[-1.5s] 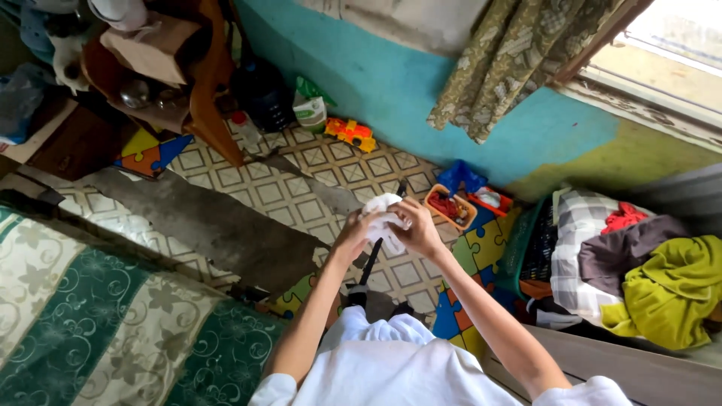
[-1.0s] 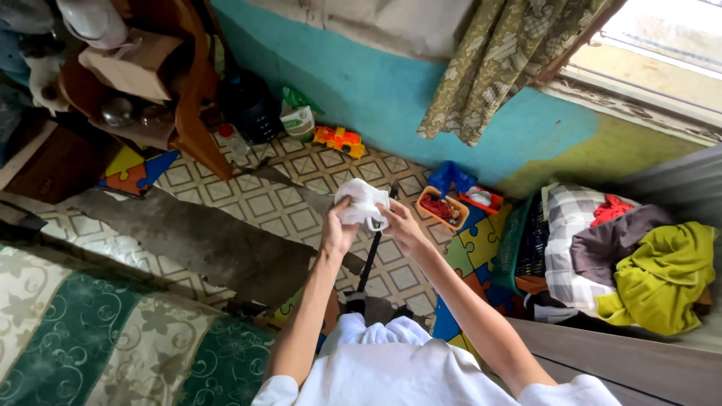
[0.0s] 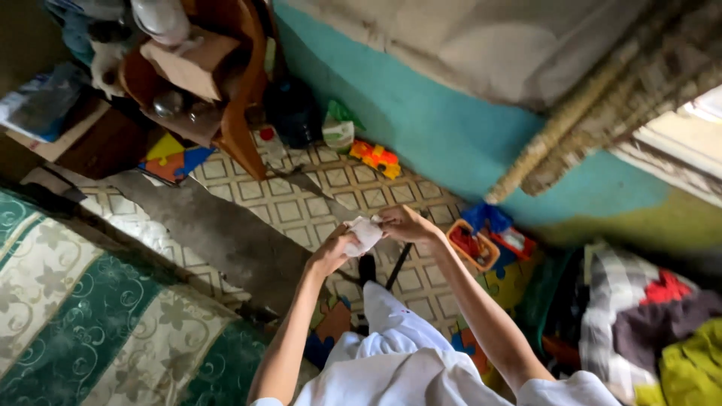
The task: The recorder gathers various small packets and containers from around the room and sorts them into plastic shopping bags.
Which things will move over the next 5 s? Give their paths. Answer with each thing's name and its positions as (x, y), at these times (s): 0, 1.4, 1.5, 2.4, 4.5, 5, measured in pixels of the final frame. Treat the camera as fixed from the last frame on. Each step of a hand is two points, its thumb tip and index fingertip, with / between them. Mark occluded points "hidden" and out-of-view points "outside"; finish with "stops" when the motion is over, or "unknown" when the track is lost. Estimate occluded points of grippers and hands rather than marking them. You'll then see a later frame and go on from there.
small crumpled white plastic bag: (363, 235) (352, 14) (360, 7) outside hidden hidden
left hand: (358, 242)/(362, 228) (349, 22)/(345, 32) (352, 16)/(348, 17) outside outside outside
right hand: (381, 231)/(372, 225) (346, 24)/(352, 2) (356, 14)/outside outside unknown

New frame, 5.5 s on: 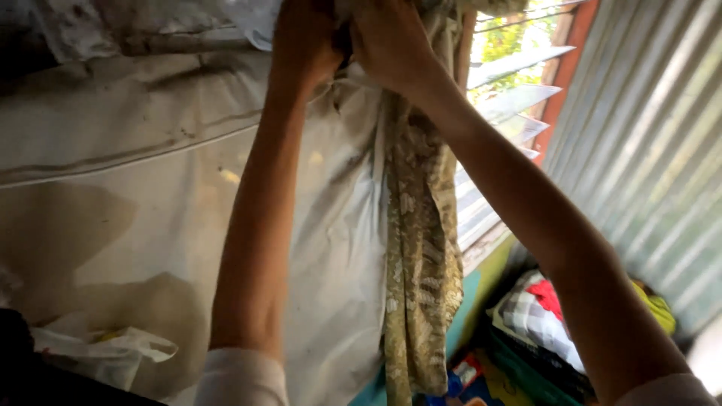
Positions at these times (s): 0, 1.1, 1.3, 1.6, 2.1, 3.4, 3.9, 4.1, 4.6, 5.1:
left hand: (342, 22)/(335, 9) outside outside outside outside unknown
right hand: (355, 31)/(349, 18) outside outside outside outside unknown

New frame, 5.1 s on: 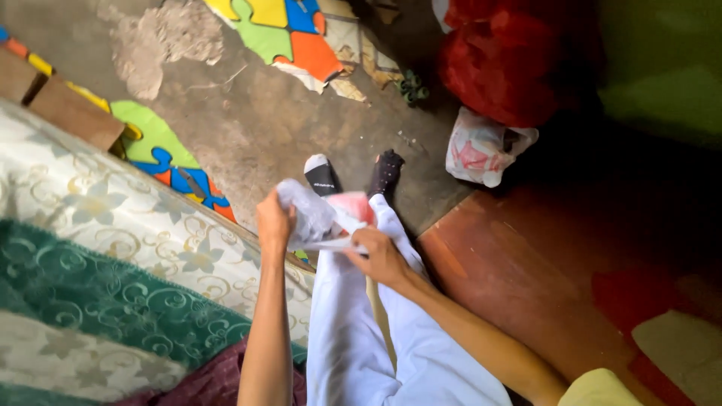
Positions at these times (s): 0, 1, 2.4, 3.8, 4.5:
white plastic bag with blue print: (323, 218) (326, 164) (335, 124) outside hidden
green toy truck: (413, 87) (413, 87) (411, 85) outside hidden
left hand: (293, 205)/(284, 196) (315, 182)/(313, 169) (337, 130)/(335, 129) unknown
right hand: (349, 250)/(357, 242) (359, 153)/(362, 132) (411, 95)/(423, 78) unknown

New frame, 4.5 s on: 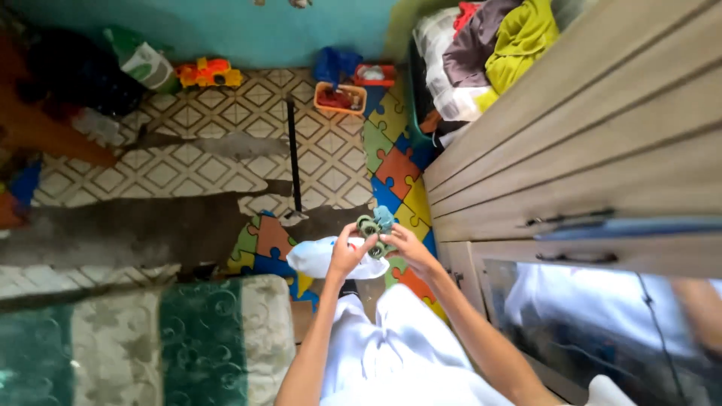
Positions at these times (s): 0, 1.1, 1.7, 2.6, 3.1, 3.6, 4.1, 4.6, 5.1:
white plastic bag with blue print: (329, 258) (326, 91) (320, 74) (321, 42) (321, 55) (329, 60) (343, 82) (340, 79) (338, 68)
green toy truck: (377, 232) hidden (347, 82) stops
left hand: (374, 240)/(365, 227) (323, 91)/(324, 97) (317, 58)/(319, 63) (305, 19)/(312, 27) (306, 14)/(313, 22) (303, 15)/(312, 26) (310, 34)/(319, 45) (318, 40)/(327, 47) (332, 44)/(335, 43)
right hand: (384, 237)/(379, 228) (356, 104)/(353, 93) (316, 103)/(312, 99) (319, 72)/(323, 63) (323, 80)/(323, 84) (322, 84)/(324, 86) (330, 109)/(335, 111) (335, 105)/(338, 106) (336, 93)/(338, 92)

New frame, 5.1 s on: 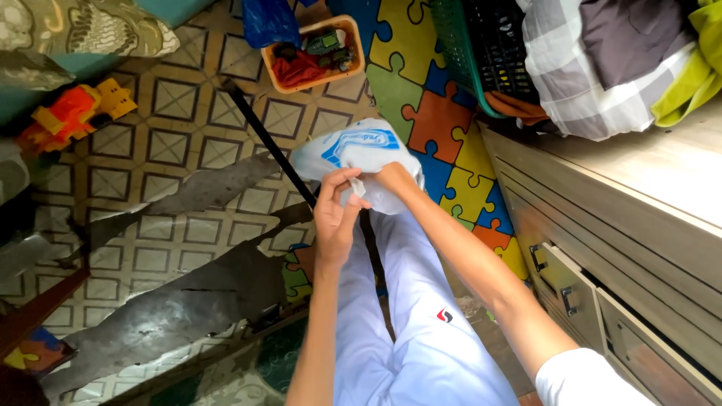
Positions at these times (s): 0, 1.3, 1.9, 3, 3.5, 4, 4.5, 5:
white plastic bag with blue print: (359, 158) (334, 135) (301, 144) (310, 131) (318, 120) (355, 185) (376, 311) (472, 350)
orange toy truck cab: hidden (349, 157) (367, 138) (296, 64) stops
left hand: (358, 195)/(356, 171) (313, 183)/(310, 162) (270, 187)/(277, 163) (282, 168)/(284, 160) (278, 170)/(283, 156) (330, 229)/(336, 196) (381, 356)/(387, 297) (354, 265)/(365, 241)
right hand: (356, 163)/(356, 153) (353, 164)/(359, 149) (394, 119)/(380, 128) (302, 80)/(289, 47) (359, 105)/(364, 89) (322, 202)/(324, 188) (438, 325)/(461, 308) outside

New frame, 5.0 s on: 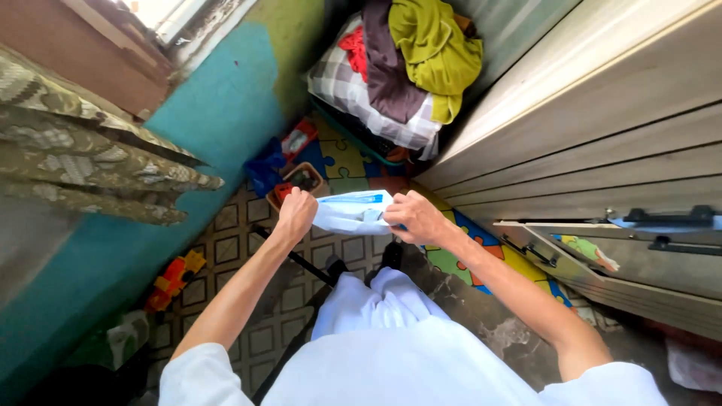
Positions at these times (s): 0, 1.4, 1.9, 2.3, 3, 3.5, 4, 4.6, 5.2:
white plastic bag with blue print: (353, 212) (368, 217) (382, 244) (375, 222) (365, 219) (345, 225) (322, 185) (327, 196) (337, 199)
blue plastic bag: (265, 167) (265, 167) (265, 167) (265, 167) (265, 167) (265, 167) (265, 167) (265, 156) (262, 197)
left hand: (308, 218)/(308, 206) (378, 230)/(378, 225) (383, 226)/(388, 229) (383, 219)/(387, 226) (354, 221)/(342, 210) (360, 234)/(354, 220) (340, 195)/(338, 194) (292, 161)/(276, 149) (257, 211)/(255, 210)
right hand: (394, 230)/(395, 224) (385, 210)/(385, 214) (382, 203)/(380, 207) (387, 217)/(388, 222) (394, 197)/(401, 211) (346, 227)/(356, 230) (332, 208)/(321, 182) (327, 185)/(332, 187) (326, 192)/(333, 191)

